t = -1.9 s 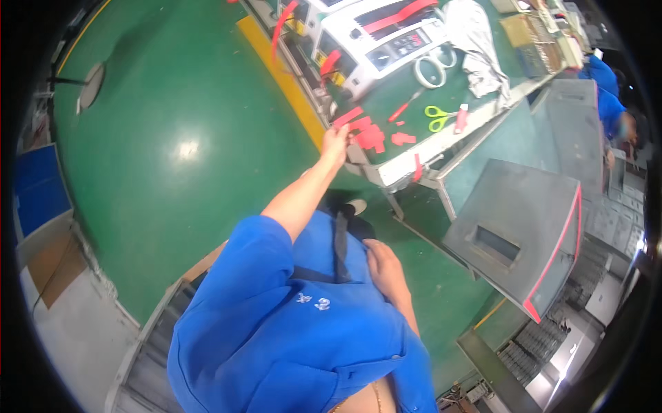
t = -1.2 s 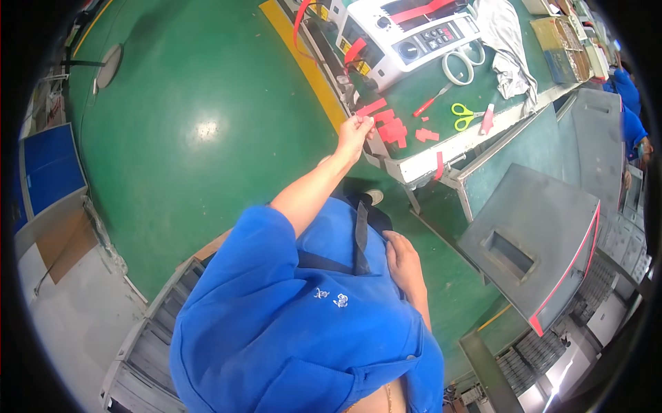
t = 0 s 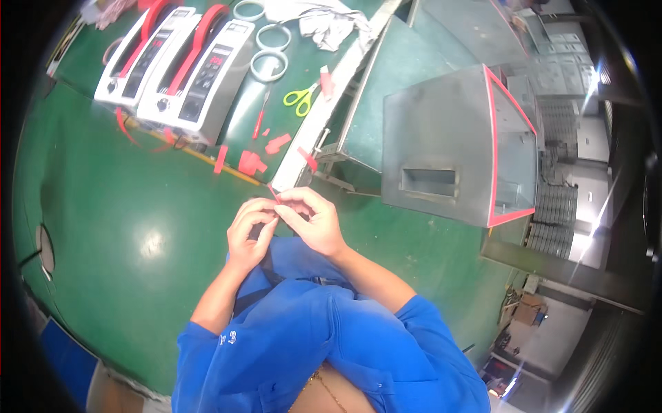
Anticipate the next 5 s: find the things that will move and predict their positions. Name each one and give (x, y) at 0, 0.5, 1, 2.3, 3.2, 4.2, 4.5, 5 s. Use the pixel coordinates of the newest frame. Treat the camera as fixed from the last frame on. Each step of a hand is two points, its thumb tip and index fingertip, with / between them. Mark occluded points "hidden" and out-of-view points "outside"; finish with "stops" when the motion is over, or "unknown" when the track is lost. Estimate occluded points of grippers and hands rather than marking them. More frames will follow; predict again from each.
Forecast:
red tape strip: (275, 194) (284, 197) (284, 213) hidden (214, 214) (250, 201) (254, 202) (275, 197)
small red tape piece: hidden hidden (291, 204) (247, 154) (223, 150) stops
right hand: (280, 211)/(281, 198) (298, 209)/(295, 204) (302, 198)/(297, 199) (254, 160)/(254, 155) (247, 146)/(236, 141) (254, 198)/(252, 193) (258, 198)/(256, 192) (278, 202)/(277, 193)

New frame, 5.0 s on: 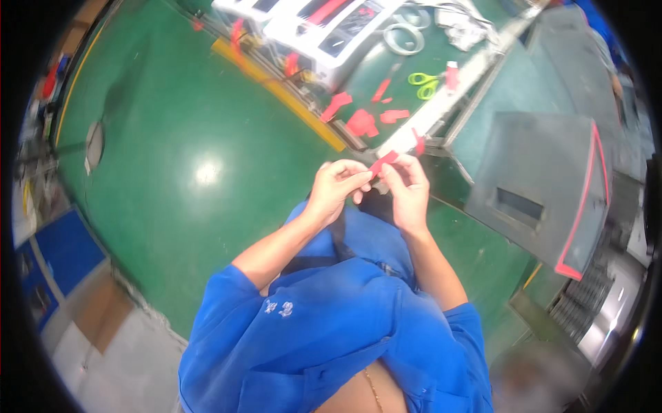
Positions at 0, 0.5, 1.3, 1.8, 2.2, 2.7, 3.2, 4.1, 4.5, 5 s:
red tape strip: (383, 163) (564, 184) (597, 197) (595, 160) (588, 144) (584, 136) stops
left hand: (367, 175)/(368, 169) (519, 153)/(522, 160) (599, 189)/(600, 180) (599, 150)/(597, 144) (588, 129)/(585, 122) (584, 120)/(578, 111) stops
right hand: (386, 169)/(388, 159) (570, 191)/(571, 180) (601, 201)/(600, 191) (600, 163)/(596, 152) (594, 147)/(591, 139) (591, 138)/(588, 133) stops

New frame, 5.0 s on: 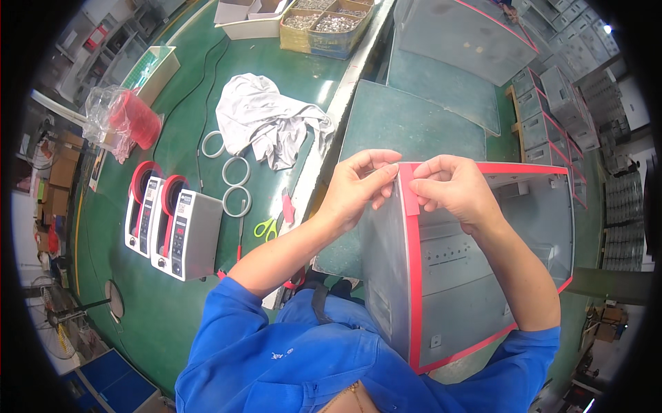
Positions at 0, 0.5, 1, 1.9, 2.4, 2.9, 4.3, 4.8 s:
right hand: (416, 184)/(417, 179) (417, 186)/(417, 178) (425, 222)/(418, 206) (422, 221)/(419, 208) (425, 221)/(421, 208) (422, 228)/(417, 208) stops

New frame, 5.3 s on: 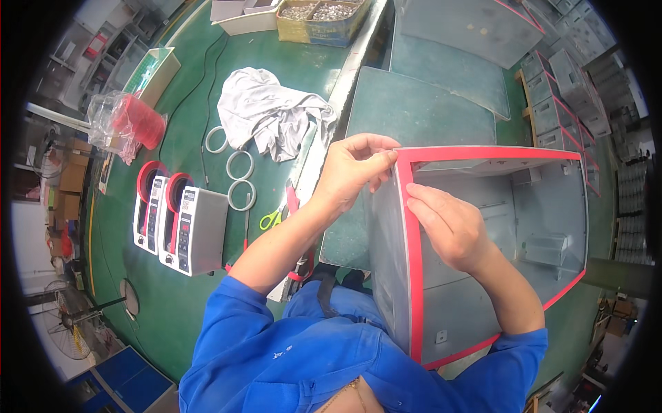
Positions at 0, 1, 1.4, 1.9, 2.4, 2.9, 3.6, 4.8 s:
left hand: (394, 154)/(395, 148) (393, 154)/(394, 148) (393, 152)/(393, 147) (390, 151)/(391, 146) (390, 151)/(390, 144) (388, 151)/(390, 141) (407, 197)/(392, 144) (411, 198)/(394, 144)
right hand: (422, 220)/(417, 199) (422, 222)/(415, 199) (425, 232)/(412, 210) (424, 235)/(413, 220) (418, 228)/(411, 212) (418, 228)/(411, 210) (413, 185)/(412, 169) (406, 156)/(410, 153)

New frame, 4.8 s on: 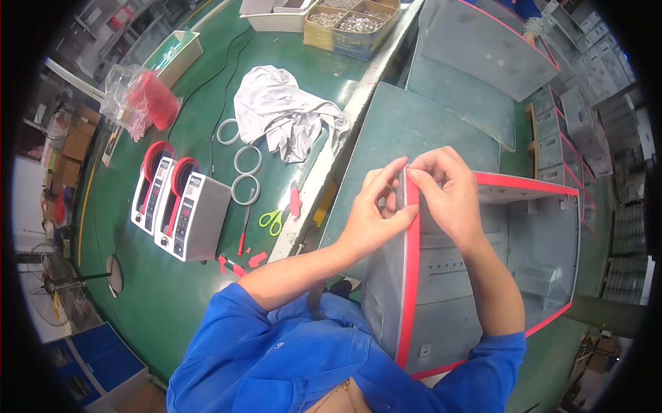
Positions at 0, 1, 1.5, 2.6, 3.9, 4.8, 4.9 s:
left hand: (414, 213)/(404, 160) (415, 214)/(404, 162) (416, 217)/(404, 162) (404, 165)/(408, 156) (401, 232)/(414, 221) (400, 203)/(400, 192) (401, 204)/(400, 192)
right hand: (415, 173)/(419, 171) (415, 173)/(420, 167) (423, 158)/(422, 157) (474, 263)/(473, 256) (452, 262)/(455, 254) (414, 211)/(408, 211) (413, 211)/(408, 211)

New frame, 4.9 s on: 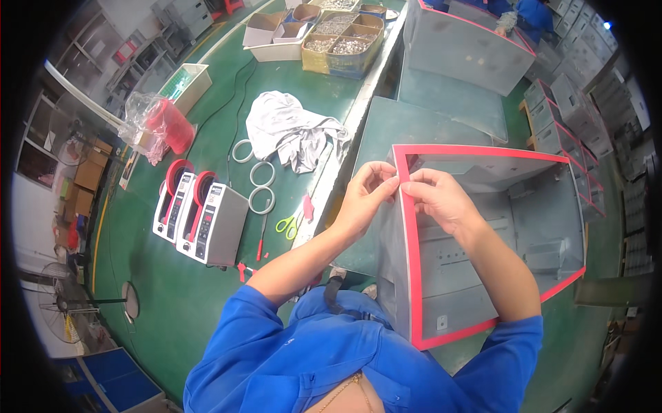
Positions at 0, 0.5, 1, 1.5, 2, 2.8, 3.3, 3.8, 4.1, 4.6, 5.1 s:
gray metal box with red-taped rim: (476, 240) (476, 240) (476, 240) (476, 240) (475, 236) (470, 251) (486, 250) (485, 247) (487, 247) (474, 222) (470, 211)
left hand: (396, 179)/(394, 172) (400, 188)/(394, 172) (393, 192)/(391, 174) (390, 188)/(390, 172) (404, 142)/(407, 140) (417, 259)/(393, 210) (417, 330)/(399, 281) (389, 340)/(380, 302) (410, 336)/(427, 325) (402, 343)/(401, 324) (390, 269)/(360, 234)
right hand: (406, 183)/(402, 186) (423, 187)/(416, 187) (421, 188)/(407, 164) (417, 169)/(399, 145) (443, 212)/(419, 187) (475, 223)/(472, 208) (458, 268)/(456, 258) (406, 348)/(418, 328) (449, 338)/(460, 325) (573, 275)/(583, 258) (582, 263)/(580, 251)

